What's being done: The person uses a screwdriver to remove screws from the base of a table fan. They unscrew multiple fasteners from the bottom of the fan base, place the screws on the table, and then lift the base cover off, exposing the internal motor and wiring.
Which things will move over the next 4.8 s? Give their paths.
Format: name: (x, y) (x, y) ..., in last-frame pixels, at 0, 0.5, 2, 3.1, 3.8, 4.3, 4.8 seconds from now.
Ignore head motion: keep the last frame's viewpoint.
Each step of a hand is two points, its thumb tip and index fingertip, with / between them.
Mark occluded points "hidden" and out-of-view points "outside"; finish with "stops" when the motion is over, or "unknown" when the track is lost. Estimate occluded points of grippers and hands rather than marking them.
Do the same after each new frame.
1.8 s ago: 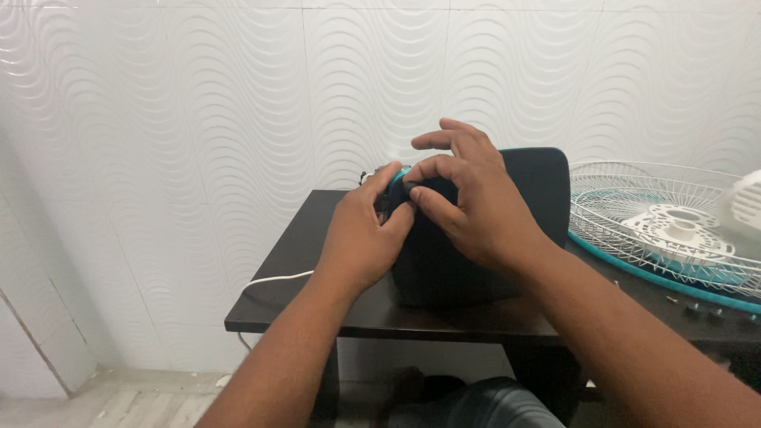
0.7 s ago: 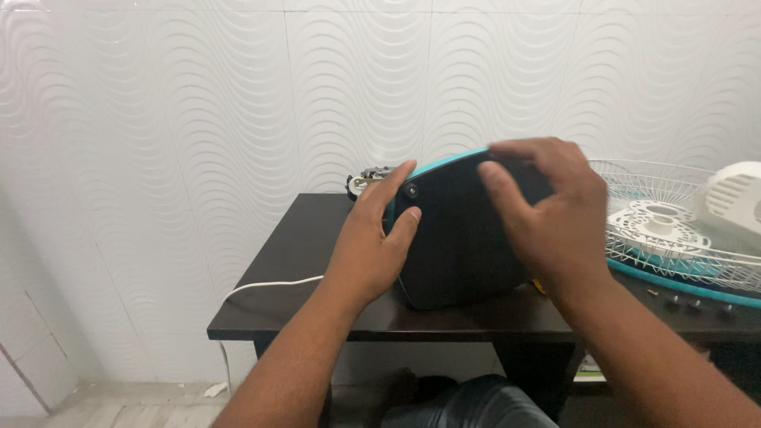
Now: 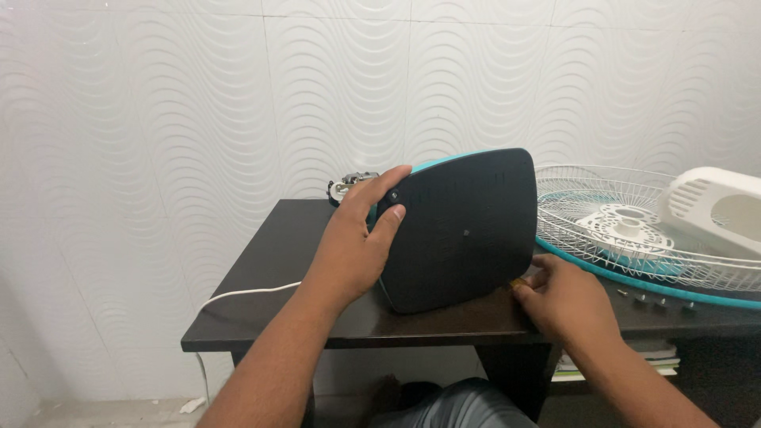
yellow screwdriver: (518, 284) (533, 221) (437, 219) (441, 206) (443, 213) (439, 205) (442, 216)
right hand: (519, 290)/(538, 265) (571, 216)/(570, 221) (450, 241)/(445, 217) (440, 214)/(454, 190) (438, 219)/(462, 200) (426, 214)/(452, 193) (430, 224)/(451, 204)

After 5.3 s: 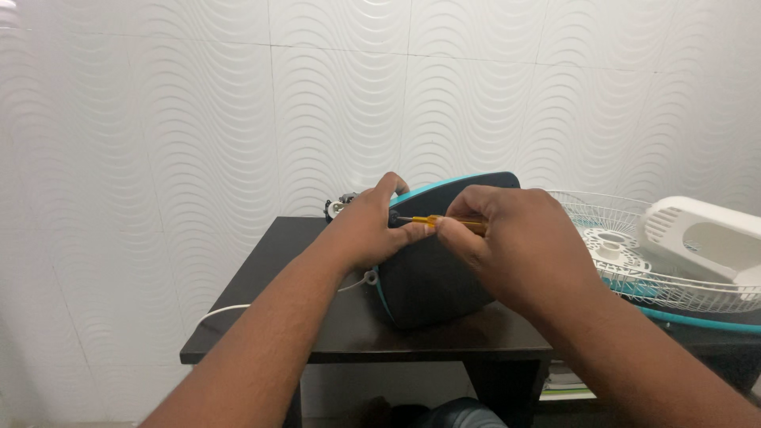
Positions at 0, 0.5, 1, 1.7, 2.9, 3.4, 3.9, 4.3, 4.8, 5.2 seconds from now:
yellow screwdriver: (442, 224) (445, 228) (445, 229) (442, 218) (439, 222) (417, 227) (414, 226) (421, 226) (410, 230) (419, 229)
left hand: (431, 232)/(403, 194) (424, 235)/(412, 212) (426, 234)/(409, 212) (432, 235)/(405, 223) (427, 246)/(397, 219) (432, 257)/(397, 225) (423, 245)/(405, 224) stops
right hand: (434, 225)/(454, 224) (427, 239)/(446, 225) (432, 240)/(449, 220) (433, 231)/(444, 218) (423, 245)/(443, 219) (425, 227)/(427, 249) (432, 250)/(421, 221) (429, 225)/(437, 253) (442, 262)/(424, 229) (428, 222)/(420, 247)

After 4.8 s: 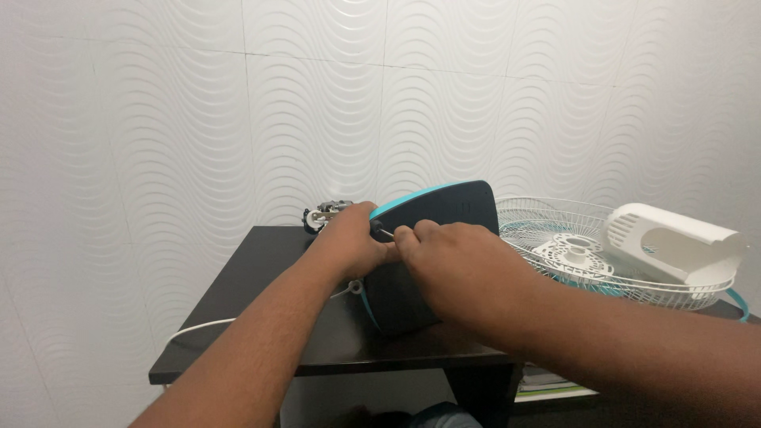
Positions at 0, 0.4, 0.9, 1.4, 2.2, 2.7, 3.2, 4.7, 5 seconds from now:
yellow screwdriver: (391, 235) (400, 234) (390, 233) (403, 232) (403, 235) (458, 267) (454, 289) stops
left hand: (408, 253)/(385, 233) (406, 254)/(383, 232) (407, 251)/(377, 231) (404, 254)/(382, 233) (406, 255)/(379, 232) (403, 248)/(369, 209) (388, 232)/(379, 212) (378, 240)/(372, 217) (372, 237)/(369, 220)
right hand: (423, 266)/(405, 235) (409, 228)/(401, 252) (414, 256)/(410, 241) (412, 222)/(402, 245) (414, 222)/(401, 238) (459, 268)/(450, 270) (453, 297)/(438, 292) (451, 296)/(438, 301) (451, 298)/(438, 301)

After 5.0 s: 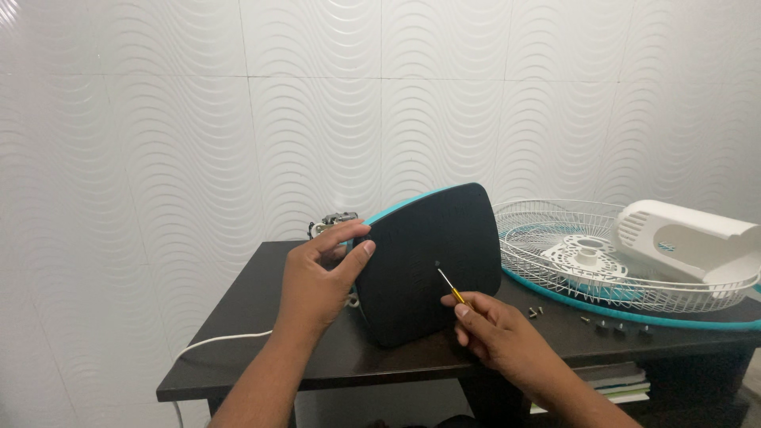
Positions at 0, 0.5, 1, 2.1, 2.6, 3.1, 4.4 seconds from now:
black and teal fan base: (428, 264) (414, 254) (394, 249) (413, 261) (379, 273) (363, 281) (373, 285)
yellow screwdriver: (458, 296) (511, 295) (504, 294) (510, 292) (478, 302) (471, 308) (476, 312)
black rubber foot with screw: hidden hidden hidden (335, 236) (289, 230) (272, 234) (286, 232)
left hand: (371, 246)/(368, 230) (336, 255)/(334, 238) (307, 270)/(306, 259) (342, 241)/(340, 229) (299, 230)/(302, 215) (432, 242)/(425, 198) (447, 252)/(426, 210)
right hand: (455, 303)/(444, 307) (483, 291)/(492, 306) (485, 296)/(482, 300) (477, 290)/(497, 273) (445, 303)/(470, 319) (440, 313)/(447, 318) (443, 325)/(458, 300)

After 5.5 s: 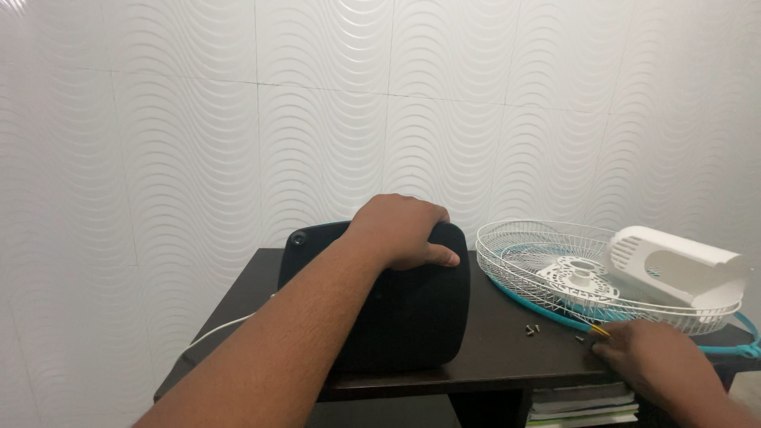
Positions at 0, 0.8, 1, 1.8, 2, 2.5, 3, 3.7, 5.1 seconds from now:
yellow screwdriver: (602, 332) (574, 325) (569, 310) (516, 246) (495, 239) (485, 239) (502, 230) (486, 235) (511, 263)
black rubber foot with screw: (593, 341) (547, 307) (543, 304) (483, 254) (464, 241) (459, 240) (459, 237) (455, 237) (453, 242)
left hand: (455, 269)/(437, 227) (454, 271)/(435, 228) (453, 270)/(436, 226) (455, 270)/(436, 229) (455, 268)/(433, 235) (452, 266)/(430, 232) (454, 267)/(427, 240) (456, 268)/(428, 242) (444, 250)/(428, 245)
right hand: (602, 351)/(611, 352) (560, 312)/(539, 309) (553, 304)/(534, 308) (488, 252)/(482, 260) (471, 245)/(467, 248) (462, 246)/(468, 244) (463, 231)/(470, 220) (461, 239)/(452, 237) (495, 261)/(501, 262)

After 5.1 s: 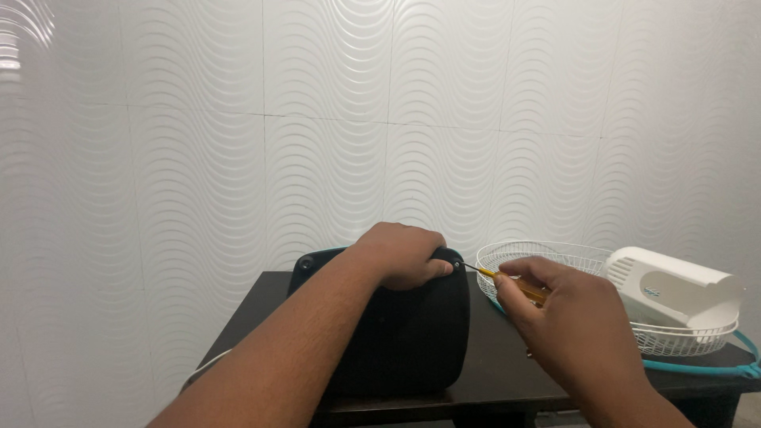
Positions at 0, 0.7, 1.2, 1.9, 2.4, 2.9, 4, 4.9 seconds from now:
yellow screwdriver: (514, 284) (511, 280) (509, 281) (506, 281) (496, 274) (510, 277) (508, 274) (500, 290)
right hand: (498, 282)/(503, 283) (492, 281)/(498, 280) (490, 283)/(499, 284) (479, 278)/(494, 272) (486, 268)/(502, 282) (496, 280)/(520, 281) (491, 276)/(516, 273) (492, 300)/(514, 292)

